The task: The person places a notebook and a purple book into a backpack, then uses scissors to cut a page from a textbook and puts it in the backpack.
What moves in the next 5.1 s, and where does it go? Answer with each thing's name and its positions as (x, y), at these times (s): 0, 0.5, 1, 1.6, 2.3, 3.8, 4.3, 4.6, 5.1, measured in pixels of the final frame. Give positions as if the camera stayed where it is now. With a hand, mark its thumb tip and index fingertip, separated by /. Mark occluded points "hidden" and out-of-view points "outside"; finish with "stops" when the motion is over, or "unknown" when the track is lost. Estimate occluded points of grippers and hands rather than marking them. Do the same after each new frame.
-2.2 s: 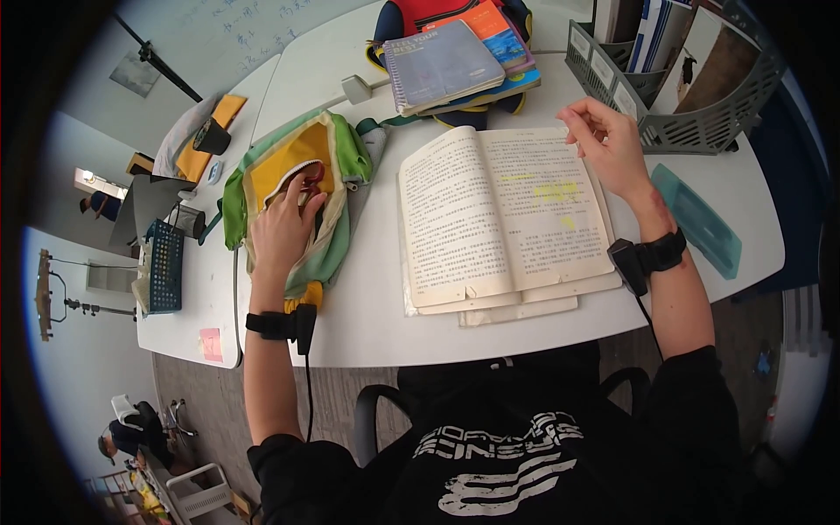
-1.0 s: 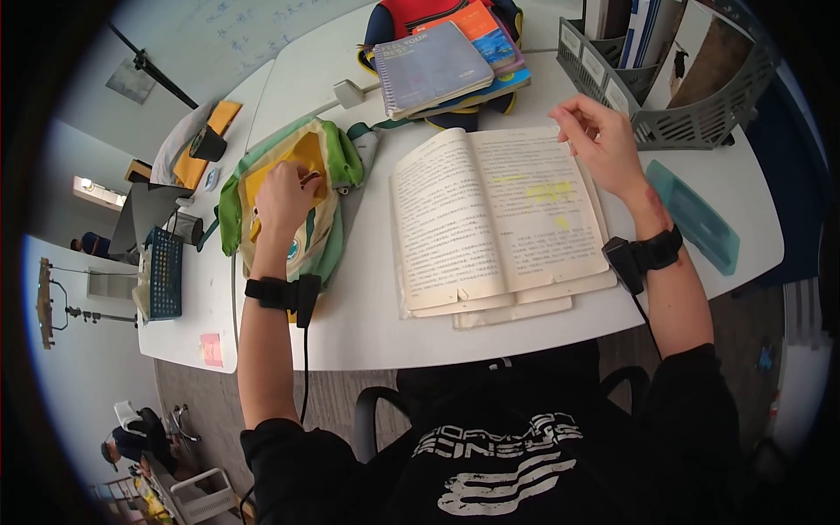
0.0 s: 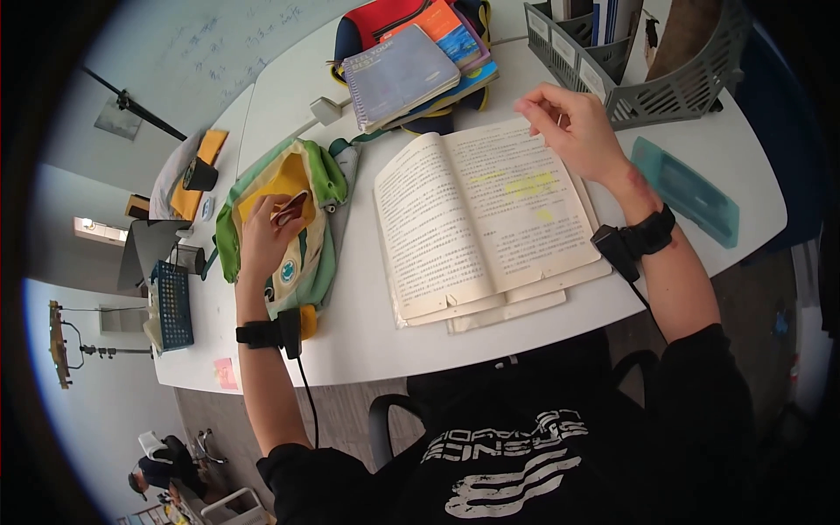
left hand: (299, 220)/(287, 201) (298, 213)/(285, 201) (300, 208)/(287, 208) (295, 207)/(283, 193) (295, 205)/(289, 196) (268, 199)/(266, 199) (284, 200)/(275, 197) (295, 206)/(278, 195) (292, 204)/(274, 205)

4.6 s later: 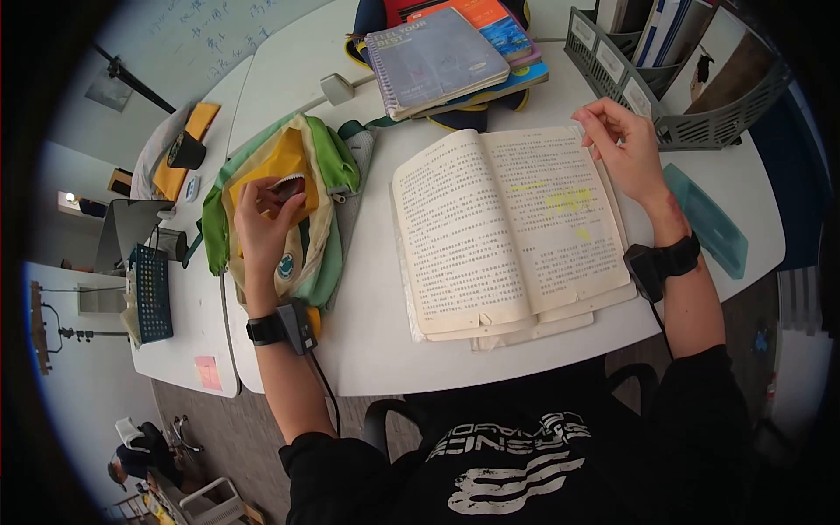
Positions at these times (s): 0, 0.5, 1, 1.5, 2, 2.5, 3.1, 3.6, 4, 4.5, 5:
left hand: (299, 194)/(279, 180) (294, 192)/(273, 192) (285, 185)/(270, 195) (286, 188)/(268, 189) (284, 228)/(251, 208) (278, 222)/(256, 204) (267, 217)/(254, 229) (252, 214)/(247, 219) (268, 227)/(260, 222) (266, 234)/(263, 211) (239, 227)/(235, 207)

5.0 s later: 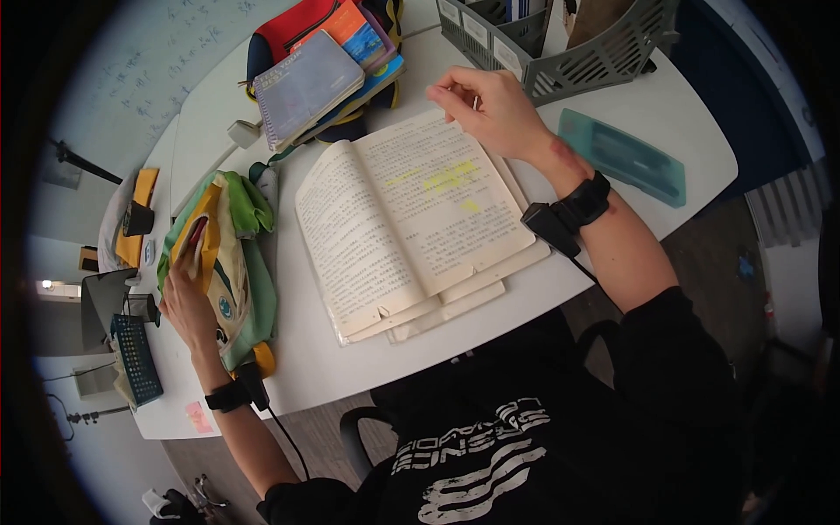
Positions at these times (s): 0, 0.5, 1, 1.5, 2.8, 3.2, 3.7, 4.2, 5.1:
left hand: (184, 278)/(178, 261) (207, 258)/(197, 255) (225, 258)/(221, 237) (224, 262)/(220, 265) (229, 255)/(223, 257) (227, 254)/(221, 258) (224, 256)/(217, 262) (224, 253)/(214, 258) (219, 259)/(217, 253)

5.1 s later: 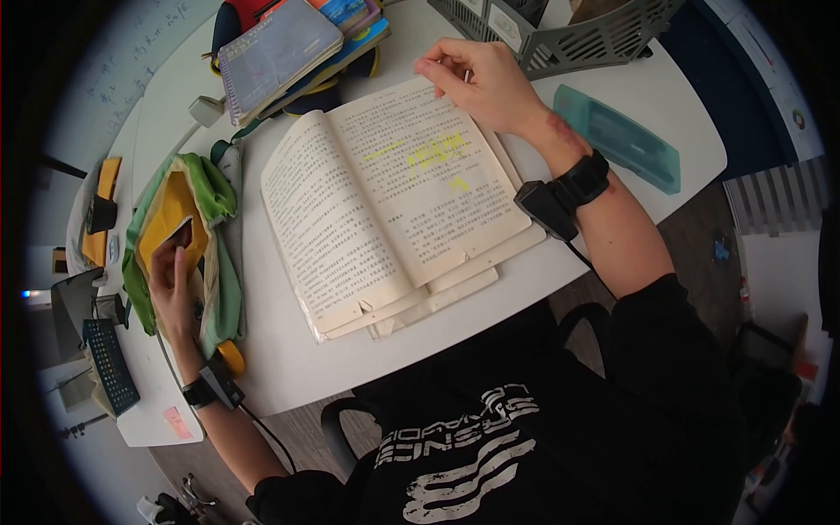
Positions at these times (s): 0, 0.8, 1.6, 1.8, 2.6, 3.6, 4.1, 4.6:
left hand: (181, 252)/(179, 245) (177, 256)/(167, 255) (176, 254)/(170, 253) (168, 257)/(161, 258) (177, 250)/(173, 258) (183, 255)/(182, 258) (174, 259)/(177, 260) (168, 260)/(174, 258)

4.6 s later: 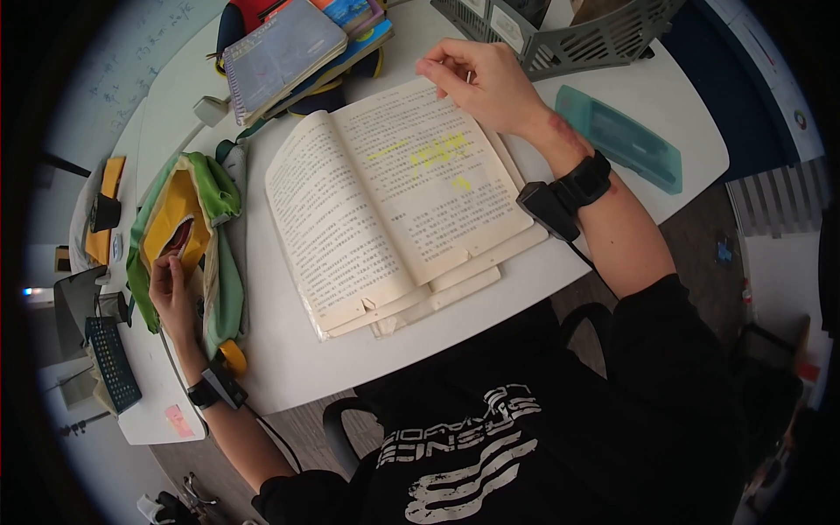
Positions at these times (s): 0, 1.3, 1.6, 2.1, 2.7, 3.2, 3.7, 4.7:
left hand: (172, 258)/(178, 257) (180, 256)/(182, 258) (176, 257)/(180, 257) (169, 261)/(175, 262) (169, 260)/(175, 259) (185, 255)/(184, 250) (191, 252)/(189, 248) (184, 249)/(185, 243)

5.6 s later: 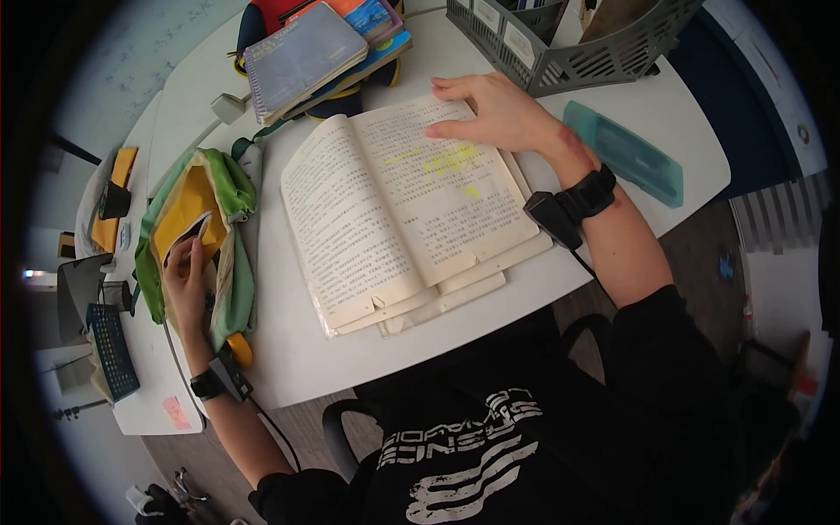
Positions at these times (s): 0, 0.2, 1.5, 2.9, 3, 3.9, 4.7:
green and yellow backpack: (198, 244) (198, 246) (197, 243) (198, 243) (199, 245) (188, 260) (188, 257)
left hand: (196, 244)/(199, 241) (195, 246)/(198, 241) (192, 247)/(196, 242) (188, 248)/(194, 261) (190, 248)/(196, 261) (206, 265)/(193, 263) (147, 264)/(136, 255)
right hand: (434, 135)/(443, 92) (436, 133)/(445, 90) (443, 126)/(461, 90) (434, 97)/(448, 54) (437, 76)/(445, 33) (594, 169)/(617, 125) (590, 171)/(622, 136)

